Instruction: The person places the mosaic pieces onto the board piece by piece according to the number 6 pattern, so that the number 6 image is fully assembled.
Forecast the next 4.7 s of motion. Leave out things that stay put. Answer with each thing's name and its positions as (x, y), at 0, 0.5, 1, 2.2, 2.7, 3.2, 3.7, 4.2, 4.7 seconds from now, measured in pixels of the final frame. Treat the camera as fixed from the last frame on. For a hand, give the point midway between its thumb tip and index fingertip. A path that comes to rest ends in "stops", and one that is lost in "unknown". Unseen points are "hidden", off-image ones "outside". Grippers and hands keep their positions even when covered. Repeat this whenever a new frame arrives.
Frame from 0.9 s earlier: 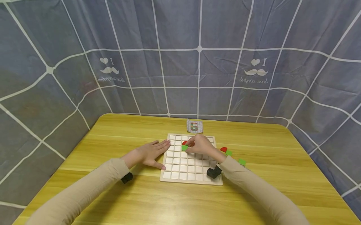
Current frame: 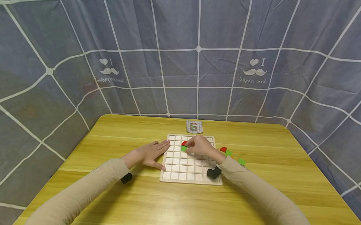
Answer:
right hand: (183, 150) (183, 150) (193, 145) (226, 154) (229, 158) (230, 158) stops

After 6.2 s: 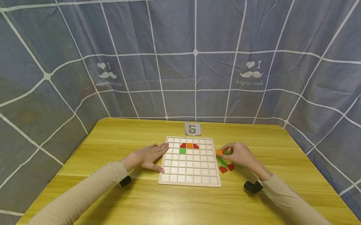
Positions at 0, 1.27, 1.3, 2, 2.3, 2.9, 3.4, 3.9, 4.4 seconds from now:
orange square tile: (219, 153) (196, 152) (195, 152) (186, 154) (184, 156) stops
right hand: (219, 155) (196, 154) (195, 154) (186, 156) (184, 157) (182, 158) (182, 158) (188, 157) (200, 155)

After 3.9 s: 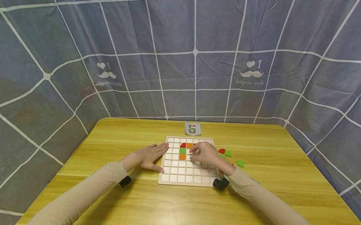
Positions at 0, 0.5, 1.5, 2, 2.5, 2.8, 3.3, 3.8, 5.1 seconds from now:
green square tile: (228, 153) (228, 153) (228, 153) (228, 153) (227, 153) (228, 153) (228, 152) (224, 151) (197, 151)
right hand: (188, 157) (200, 154) (225, 153) (227, 153) (227, 154) (227, 155) (228, 153) (224, 152) (195, 153)

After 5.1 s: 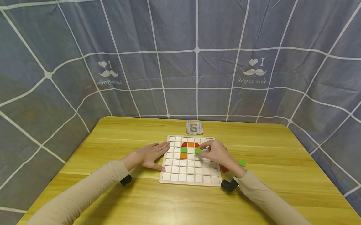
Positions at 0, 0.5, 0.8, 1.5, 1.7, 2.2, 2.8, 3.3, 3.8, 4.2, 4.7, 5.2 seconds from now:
green square tile: (198, 151) (192, 152) (191, 155) stops
right hand: (197, 152) (190, 154) (190, 156) (189, 157) (189, 157) (187, 157) (186, 157) (189, 158) (200, 154) (212, 149) (220, 148) (220, 150)

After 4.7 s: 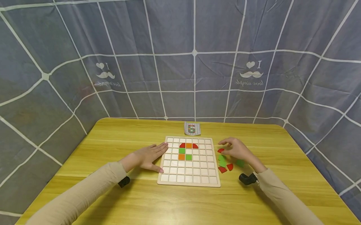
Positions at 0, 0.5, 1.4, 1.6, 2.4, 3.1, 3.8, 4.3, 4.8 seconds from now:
red quarter-circle tile: (221, 151) (221, 150) (221, 150) (221, 150) (219, 149) (211, 150) (202, 152) (198, 155) (196, 156)
right hand: (218, 149) (219, 151) (218, 152) (218, 152) (216, 151) (208, 152) (199, 155) (195, 158) (193, 159)

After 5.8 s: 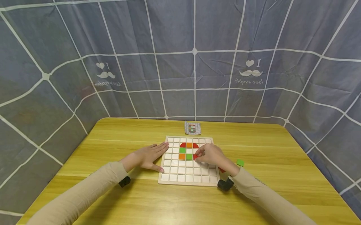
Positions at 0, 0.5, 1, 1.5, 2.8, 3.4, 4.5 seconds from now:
right hand: (193, 159) (197, 157) (210, 153) (220, 154) (223, 154) (223, 156) (218, 156)

